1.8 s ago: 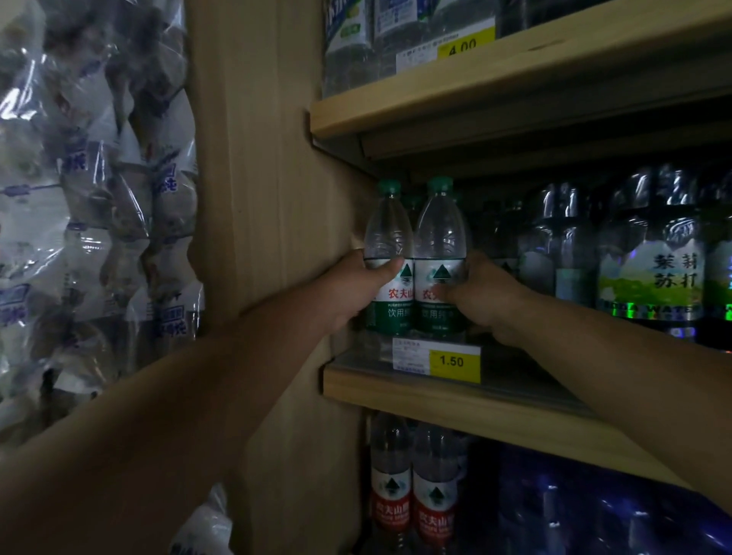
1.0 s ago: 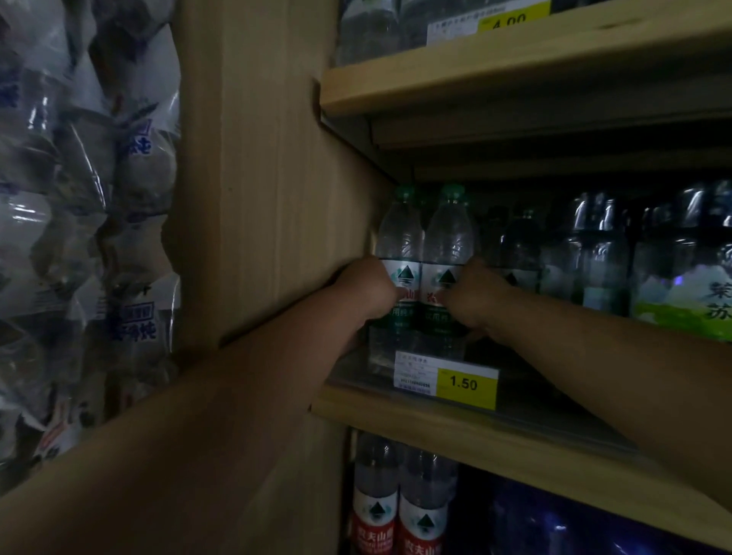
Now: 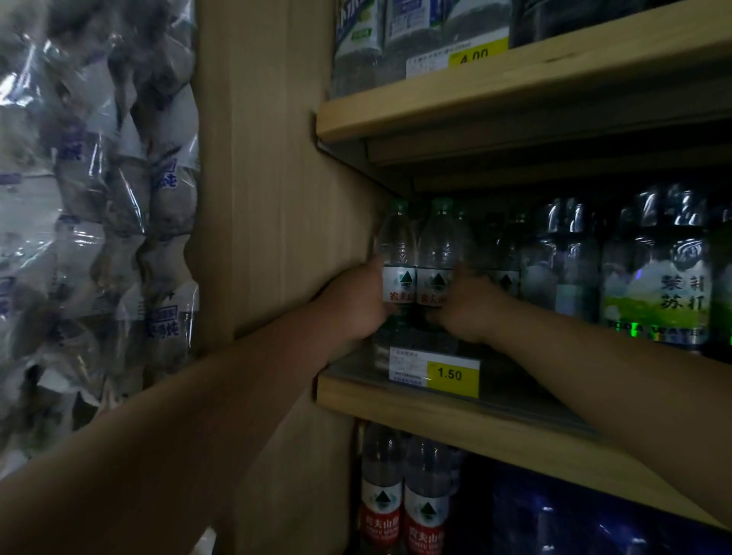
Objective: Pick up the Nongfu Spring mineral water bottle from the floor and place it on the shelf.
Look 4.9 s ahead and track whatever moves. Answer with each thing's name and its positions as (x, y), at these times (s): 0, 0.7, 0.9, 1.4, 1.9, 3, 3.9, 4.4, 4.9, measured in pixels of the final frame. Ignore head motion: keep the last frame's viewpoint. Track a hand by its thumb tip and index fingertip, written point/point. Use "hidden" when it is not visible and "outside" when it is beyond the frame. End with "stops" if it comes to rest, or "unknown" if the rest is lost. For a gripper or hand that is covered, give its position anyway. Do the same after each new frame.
left hand: (399, 309)/(397, 261) (390, 389)/(382, 326) (431, 527)/(425, 421) unknown
right hand: (424, 314)/(451, 262) (448, 397)/(482, 344) outside/(620, 503) unknown

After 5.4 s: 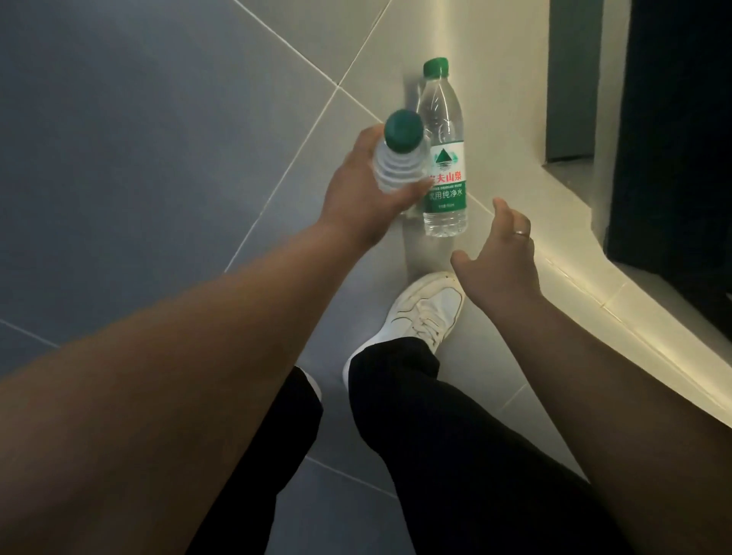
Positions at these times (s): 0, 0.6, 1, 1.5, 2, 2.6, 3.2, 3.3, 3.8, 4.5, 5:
green-capped Nongfu Spring water bottle: (400, 164) (308, 172) (272, 230) hidden hidden hidden hidden hidden hidden hidden hidden
green-capped Nongfu Spring water bottle: (443, 152) (419, 161) (373, 228) hidden hidden hidden hidden hidden hidden hidden hidden
left hand: (430, 183)/(398, 139) (297, 122)/(294, 135) (214, 160)/(243, 192) unknown
right hand: (459, 247)/(500, 196) (395, 183)/(432, 157) (342, 243)/(379, 224) unknown

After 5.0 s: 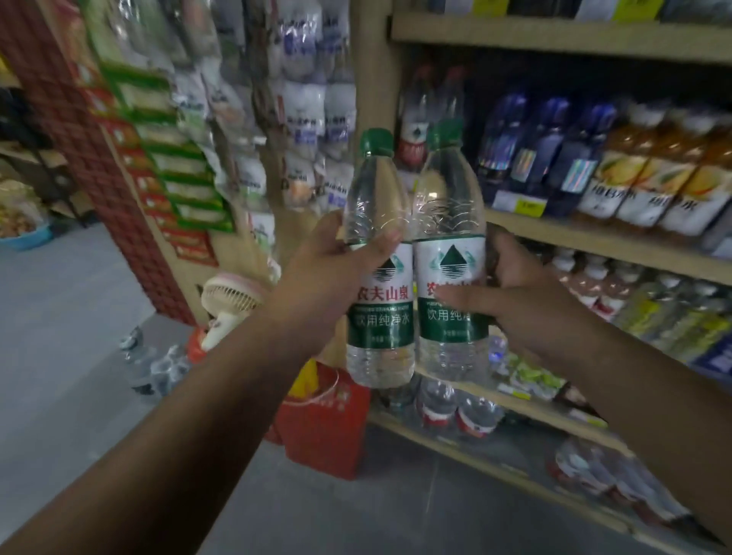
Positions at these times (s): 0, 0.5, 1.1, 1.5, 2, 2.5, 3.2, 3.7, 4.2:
green-capped Nongfu Spring water bottle: (380, 263) (414, 55) outside outside outside outside outside outside outside
green-capped Nongfu Spring water bottle: (451, 254) (481, 17) outside outside outside outside outside stops
left hand: (404, 231)/(380, 216) outside outside outside outside outside outside outside outside
right hand: (440, 297)/(448, 231) (467, 56)/outside outside outside outside outside outside outside outside

